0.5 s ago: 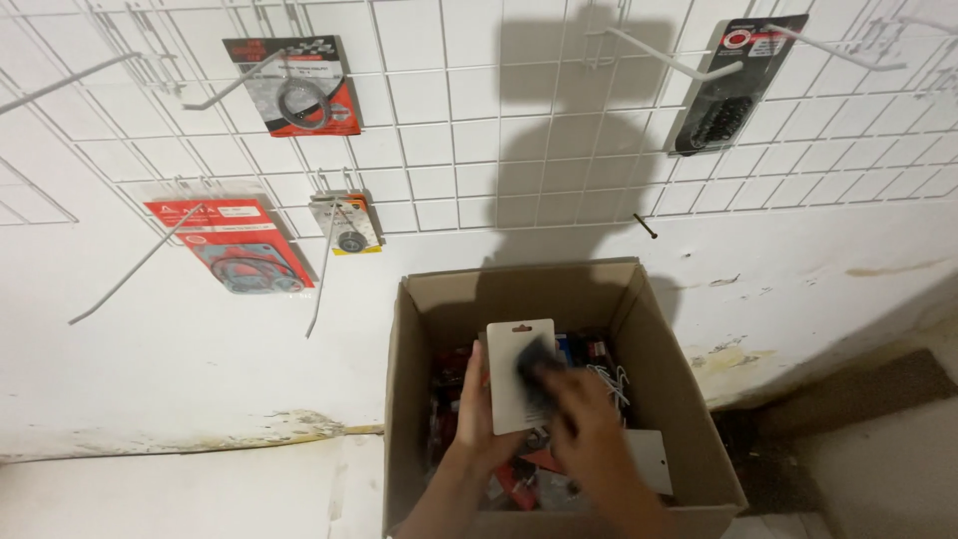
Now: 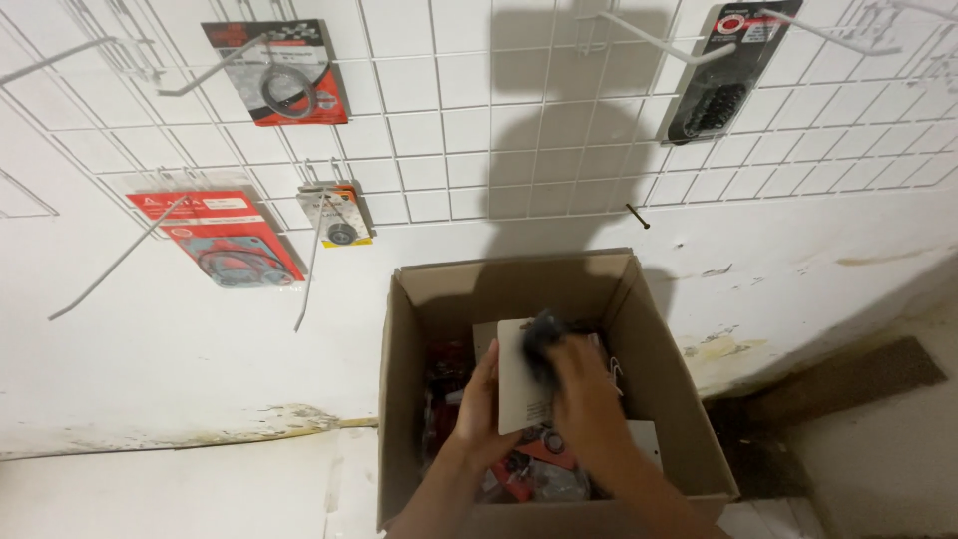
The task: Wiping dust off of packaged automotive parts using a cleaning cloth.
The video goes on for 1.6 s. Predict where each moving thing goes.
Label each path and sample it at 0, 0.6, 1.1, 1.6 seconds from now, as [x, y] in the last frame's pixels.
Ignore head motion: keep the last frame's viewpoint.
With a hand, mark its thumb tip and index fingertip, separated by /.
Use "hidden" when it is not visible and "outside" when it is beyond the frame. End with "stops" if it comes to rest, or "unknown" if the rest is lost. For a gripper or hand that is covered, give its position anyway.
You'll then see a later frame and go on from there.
white-backed auto part package: [528, 376] [529, 374] [522, 375] [499, 364]
dark cleaning cloth: [542, 347] [505, 377] [529, 337] [507, 403]
left hand: [493, 347]/[537, 344] [496, 347]/[532, 354] [492, 343]/[532, 346] [466, 335]/[508, 336]
right hand: [566, 396]/[548, 350] [525, 399]/[508, 378] [557, 388]/[535, 333] [541, 416]/[510, 398]

